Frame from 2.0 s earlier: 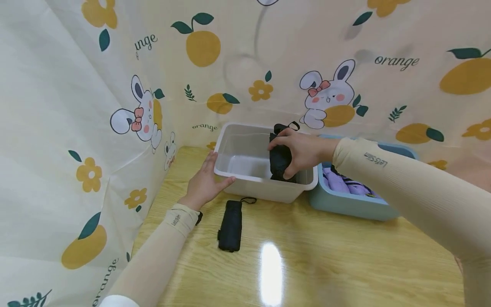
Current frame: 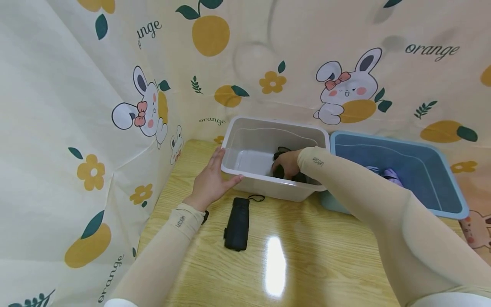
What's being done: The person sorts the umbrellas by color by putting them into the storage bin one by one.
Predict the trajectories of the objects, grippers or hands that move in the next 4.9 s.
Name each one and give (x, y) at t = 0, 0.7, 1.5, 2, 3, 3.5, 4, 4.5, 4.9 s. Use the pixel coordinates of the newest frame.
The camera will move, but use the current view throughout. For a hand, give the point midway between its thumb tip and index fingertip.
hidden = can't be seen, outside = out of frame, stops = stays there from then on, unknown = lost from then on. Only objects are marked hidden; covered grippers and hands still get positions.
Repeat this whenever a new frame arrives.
right hand: (282, 176) (288, 160) (287, 235) (280, 258) (260, 248) (244, 242) (236, 239) stops

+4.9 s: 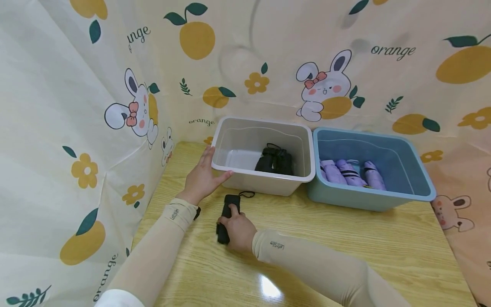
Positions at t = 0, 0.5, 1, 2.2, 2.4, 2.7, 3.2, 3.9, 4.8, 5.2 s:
black folded umbrella: (228, 218) (227, 218) (228, 219) (276, 231) (287, 229) (295, 225) (293, 207) (286, 180) (277, 157) (270, 148)
right hand: (228, 232) (227, 232) (228, 233) (279, 253) (290, 252) (297, 249) (295, 230) (290, 200) (281, 171) (273, 161)

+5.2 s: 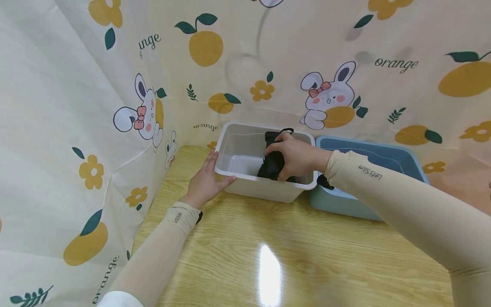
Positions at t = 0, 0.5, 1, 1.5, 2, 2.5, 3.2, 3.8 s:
black folded umbrella: (274, 154) (265, 154) (261, 156) (258, 159) (253, 162) (252, 166) (251, 168) (249, 169)
right hand: (276, 167) (268, 162) (263, 163) (260, 164) (257, 168) stops

